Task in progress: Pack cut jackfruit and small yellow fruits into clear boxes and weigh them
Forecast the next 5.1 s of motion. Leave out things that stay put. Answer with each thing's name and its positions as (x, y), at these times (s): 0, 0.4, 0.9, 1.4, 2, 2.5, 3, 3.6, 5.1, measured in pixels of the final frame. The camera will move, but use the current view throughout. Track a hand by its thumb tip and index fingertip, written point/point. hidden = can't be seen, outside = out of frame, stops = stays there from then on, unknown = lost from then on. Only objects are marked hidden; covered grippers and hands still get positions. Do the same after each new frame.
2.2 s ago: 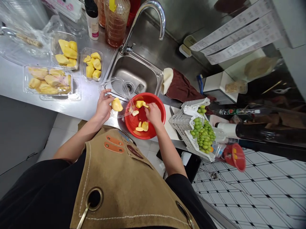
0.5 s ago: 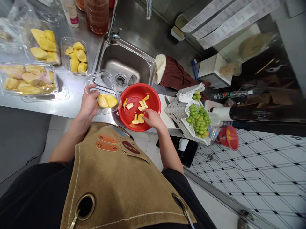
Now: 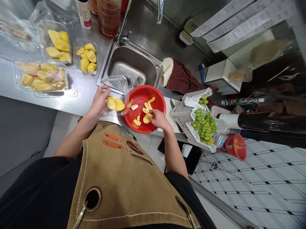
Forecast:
clear plastic clamshell box: (115, 99) (121, 107) (118, 106) (115, 105) (118, 108) (119, 109) (119, 109) (120, 111) (123, 112)
yellow jackfruit piece: (119, 105) (123, 113) (120, 111) (117, 113) (120, 115) (120, 116) (120, 117) (121, 118) (123, 120)
yellow jackfruit piece: (147, 118) (128, 103) (122, 98) (119, 97) (122, 100) (124, 102) (124, 103) (125, 104) (128, 106)
thin yellow jackfruit strip: (131, 103) (131, 103) (131, 103) (131, 103) (140, 109) (145, 113) (141, 121) (139, 126) (139, 126)
left hand: (112, 88)/(106, 89) (117, 89)/(113, 94) (113, 87)/(109, 93) (111, 89)/(108, 96) (116, 93)/(111, 98) (117, 95)/(112, 99) (117, 95)/(113, 100) (119, 98)/(114, 100) (123, 99)/(117, 101)
right hand: (149, 117)/(148, 115) (133, 102)/(129, 97) (154, 93)/(152, 90) (134, 115)/(136, 108) (141, 110)/(139, 108) (150, 111)/(147, 114) (145, 113)/(143, 123) (150, 119)/(153, 118) (151, 130)/(152, 128)

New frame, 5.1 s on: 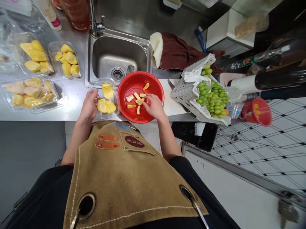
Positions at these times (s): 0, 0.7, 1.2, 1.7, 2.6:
clear plastic clamshell box: (106, 100) (121, 113) (155, 122) (215, 160) (255, 182)
yellow jackfruit piece: (110, 107) (126, 120) (159, 128) (215, 167) (251, 188)
yellow jackfruit piece: (108, 91) (125, 103) (158, 112) (220, 154) (258, 180)
left hand: (98, 88)/(96, 92) (115, 104)/(104, 95) (157, 110)/(161, 105) (226, 157)/(229, 151) (267, 184)/(253, 176)
right hand: (141, 103)/(140, 101) (127, 121)/(129, 111) (160, 130)/(163, 123) (218, 168)/(213, 160) (277, 205)/(268, 197)

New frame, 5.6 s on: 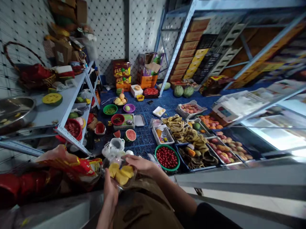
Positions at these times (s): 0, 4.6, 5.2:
clear plastic clamshell box: (120, 172) (166, 128) hidden
large steel bowl with fruit pieces: (13, 114) (150, 193) outside
yellow jackfruit piece: (127, 172) (174, 137) hidden
yellow jackfruit piece: (114, 169) (161, 125) hidden
left hand: (106, 166)/(114, 163) outside unknown
right hand: (123, 160)/(120, 159) (178, 130)/(170, 127) unknown

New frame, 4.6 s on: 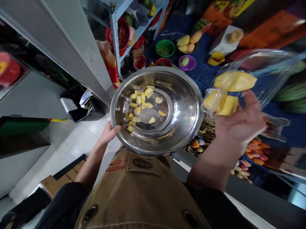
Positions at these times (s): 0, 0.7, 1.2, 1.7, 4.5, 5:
clear plastic clamshell box: (237, 89) hidden hidden (59, 96) outside outside
large steel bowl with fruit pieces: (157, 112) (118, 129) (61, 135) (13, 140) outside outside
yellow jackfruit piece: (228, 105) hidden hidden (65, 98) outside outside
yellow jackfruit piece: (235, 81) hidden hidden (53, 95) outside outside
left hand: (120, 128)/(119, 128) (52, 151)/(51, 148) unknown

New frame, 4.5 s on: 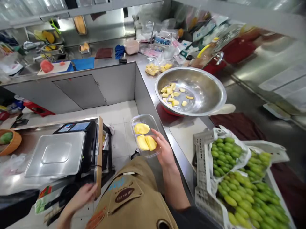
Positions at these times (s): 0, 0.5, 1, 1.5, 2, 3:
clear plastic clamshell box: (145, 135) (207, 130) (181, 99) (167, 82) (166, 75) (167, 82)
large steel bowl with fruit pieces: (190, 92) (205, 86) (167, 42) (151, 35) (163, 43) (170, 42)
yellow jackfruit piece: (151, 143) (207, 136) (180, 102) (166, 84) (165, 78) (166, 85)
yellow jackfruit piece: (142, 129) (205, 120) (181, 93) (168, 79) (167, 72) (170, 81)
right hand: (156, 135)/(152, 129) (221, 130)/(214, 126) unknown

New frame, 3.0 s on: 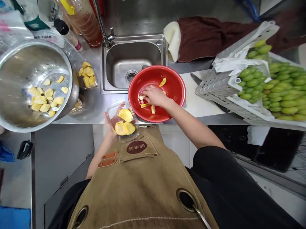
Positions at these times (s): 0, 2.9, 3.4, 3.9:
clear plastic clamshell box: (123, 123) hidden (126, 113) (138, 111)
yellow jackfruit piece: (129, 128) hidden (131, 121) (142, 118)
yellow jackfruit piece: (126, 115) hidden (131, 107) (142, 106)

